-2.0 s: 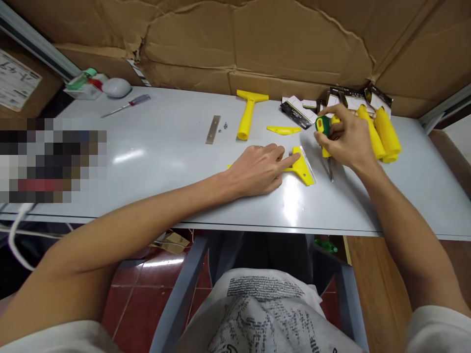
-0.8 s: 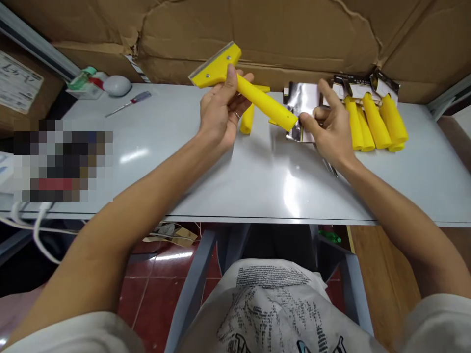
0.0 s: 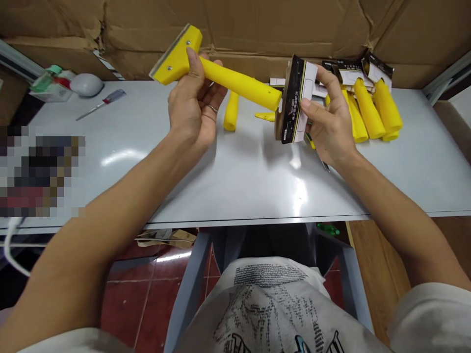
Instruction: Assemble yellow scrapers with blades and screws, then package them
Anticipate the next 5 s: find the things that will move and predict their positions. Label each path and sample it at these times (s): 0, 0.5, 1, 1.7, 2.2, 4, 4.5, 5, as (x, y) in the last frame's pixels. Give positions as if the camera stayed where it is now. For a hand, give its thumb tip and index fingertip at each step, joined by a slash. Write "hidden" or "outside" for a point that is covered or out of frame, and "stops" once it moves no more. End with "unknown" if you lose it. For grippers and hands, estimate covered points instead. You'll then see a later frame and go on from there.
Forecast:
yellow scraper with fitted blade: (217, 74) (235, 80) (263, 109) (291, 152) (286, 148) (385, 98) stops
black and white packaging sleeve: (296, 100) (282, 114) (273, 130) (279, 112) (264, 109) (377, 62) stops
yellow T-shaped scraper handle: (232, 110) (232, 110) (232, 110) (232, 110) (232, 110) (232, 110) (226, 100) (223, 76)
left hand: (207, 35)/(209, 59) (248, 65)/(231, 63) (275, 103)/(259, 95) (271, 94)/(267, 98) (263, 108)/(243, 91) (215, 117)/(206, 106) (214, 127)/(213, 116) (211, 124)/(216, 119)
right hand: (296, 92)/(306, 69) (273, 113)/(290, 75) (254, 137)/(270, 98) (276, 118)/(298, 71) (260, 130)/(278, 95) (289, 85)/(287, 82) (225, 98)/(235, 96) (251, 112)/(252, 95)

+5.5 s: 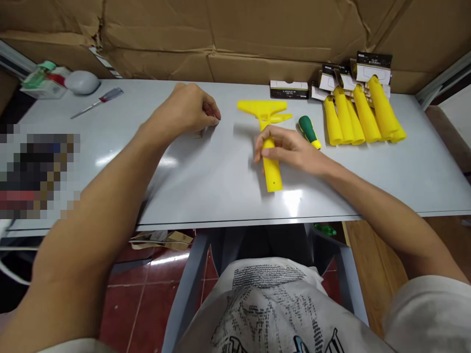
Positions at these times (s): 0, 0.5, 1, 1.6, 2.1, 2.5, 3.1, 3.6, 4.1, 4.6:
yellow T-shaped scraper handle: (269, 144) (260, 164) (258, 169) (261, 166) stops
flat steel blade: (201, 128) (199, 125) (199, 121) (188, 98) (272, 107) (285, 114) (283, 109) (290, 108) (286, 114) (275, 111)
left hand: (211, 124)/(216, 121) (206, 114)/(201, 111) (211, 125)/(192, 117) (215, 100)/(184, 91) (281, 116)/(251, 113) (289, 133)/(268, 131) (281, 128)/(262, 103) (278, 122)/(265, 112) (283, 131)/(265, 132) (246, 113)/(241, 109)
right hand: (257, 158)/(261, 149) (239, 171)/(255, 167) (254, 167)/(249, 162) (283, 113)/(287, 121) (280, 113)/(286, 117) (290, 90)/(294, 117) (286, 98)/(297, 101) (295, 83)/(304, 96) (307, 82)/(298, 110) (311, 72)/(295, 115)

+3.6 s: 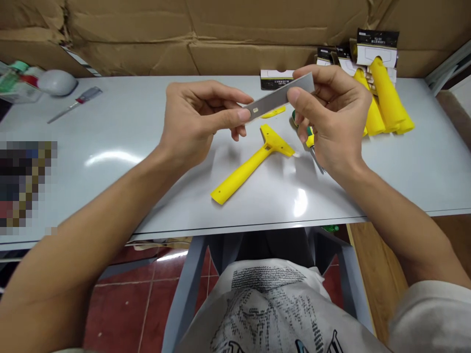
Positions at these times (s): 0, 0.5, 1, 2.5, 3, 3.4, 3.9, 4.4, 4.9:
flat steel blade: (277, 98) (272, 105) (262, 103) (276, 101) (265, 120) (266, 120) (266, 119) (275, 113) (274, 110)
left hand: (263, 116)/(250, 104) (269, 126)/(252, 128) (232, 106)/(228, 102) (260, 170)/(238, 114) (285, 148)/(259, 149) (286, 151)/(255, 153) (285, 150)/(255, 155) (277, 137)/(257, 143) (256, 128)/(252, 124)
right hand: (278, 64)/(294, 82) (290, 60)/(287, 100) (292, 45)/(283, 106) (292, 94)/(290, 75) (267, 97)/(265, 117) (273, 103)/(269, 115) (271, 112)/(267, 114) (292, 97)/(278, 108) (276, 98)/(301, 110)

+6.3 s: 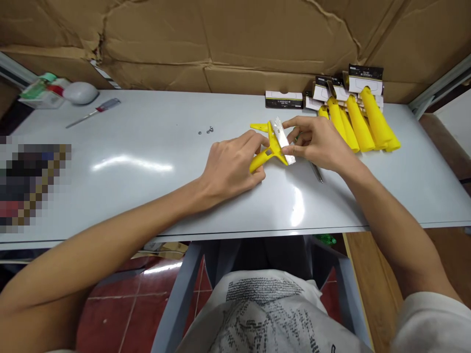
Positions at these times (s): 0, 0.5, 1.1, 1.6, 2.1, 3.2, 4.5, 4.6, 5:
yellow T-shaped scraper handle: (258, 162) (255, 152) (253, 150) (241, 139) (237, 160) (249, 147) (246, 151) (241, 151) (181, 115)
flat steel blade: (283, 141) (284, 141) (283, 142) (270, 130) (264, 156) (275, 131) (280, 137) (277, 138) (206, 69)
yellow clamp plate: (263, 127) (263, 127) (263, 127) (263, 127) (270, 136) (285, 135) (272, 138) (268, 139) (199, 72)
left hand: (252, 165)/(263, 148) (250, 165)/(266, 155) (259, 159)/(264, 151) (238, 153)/(261, 130) (236, 165)/(255, 161) (246, 155)/(273, 131) (260, 155)/(268, 122) (268, 151)/(267, 119) (219, 87)/(210, 87)
right hand: (278, 154)/(276, 134) (270, 157)/(282, 149) (266, 162)/(278, 144) (270, 122)/(288, 112) (272, 138)/(278, 145) (278, 134)/(288, 127) (262, 128)/(277, 137) (257, 132)/(272, 140) (261, 140)/(247, 142)

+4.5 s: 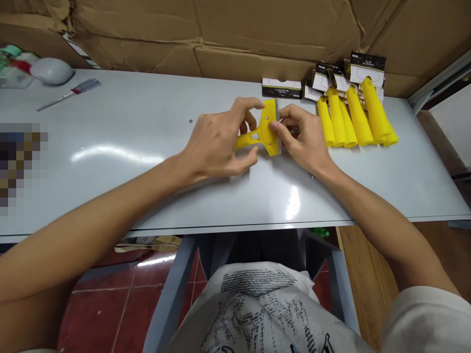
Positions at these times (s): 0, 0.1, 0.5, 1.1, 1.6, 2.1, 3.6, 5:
yellow T-shaped scraper handle: (241, 141) (236, 141) (170, 97) (168, 96) (212, 124) (231, 132) (226, 135) (241, 150)
flat steel blade: (277, 126) (274, 128) (196, 45) (189, 51) (247, 107) (266, 123) (261, 116) (273, 148)
yellow clamp plate: (269, 127) (264, 129) (188, 49) (182, 56) (239, 109) (257, 124) (251, 117) (264, 144)
small metal screw: (201, 118) (201, 118) (201, 118) hidden hidden (278, 121) (272, 130) hidden
left hand: (256, 145)/(265, 111) (264, 142)/(264, 107) (211, 68)/(201, 68) (208, 68)/(204, 63) (246, 121)/(250, 118) (269, 141)/(245, 111) (263, 134)/(249, 110) (278, 155)/(261, 137)
right hand: (259, 115)/(274, 128) (253, 119)/(269, 130) (257, 130)/(243, 132) (222, 144)/(241, 145) (255, 146)/(273, 154) (266, 113)/(280, 125) (267, 122)/(273, 134) (264, 128)/(259, 136)

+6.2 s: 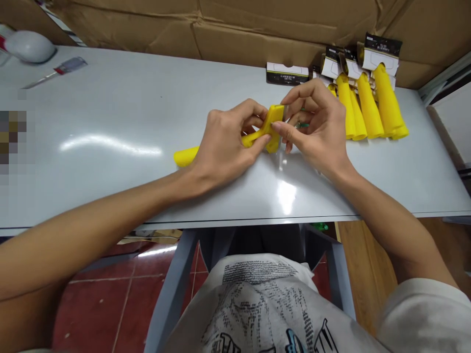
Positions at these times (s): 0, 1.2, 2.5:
green and yellow screwdriver: (303, 127) (303, 127) (336, 75)
yellow T-shaped scraper handle: (234, 144) (203, 108) (231, 134)
flat steel blade: (284, 127) (258, 96) (277, 139)
yellow clamp plate: (274, 127) (250, 97) (271, 140)
left hand: (275, 138)/(271, 127) (246, 101)/(238, 101) (260, 148)/(261, 146)
right hand: (267, 127)/(281, 107) (270, 131)/(266, 140) (261, 132)/(271, 90)

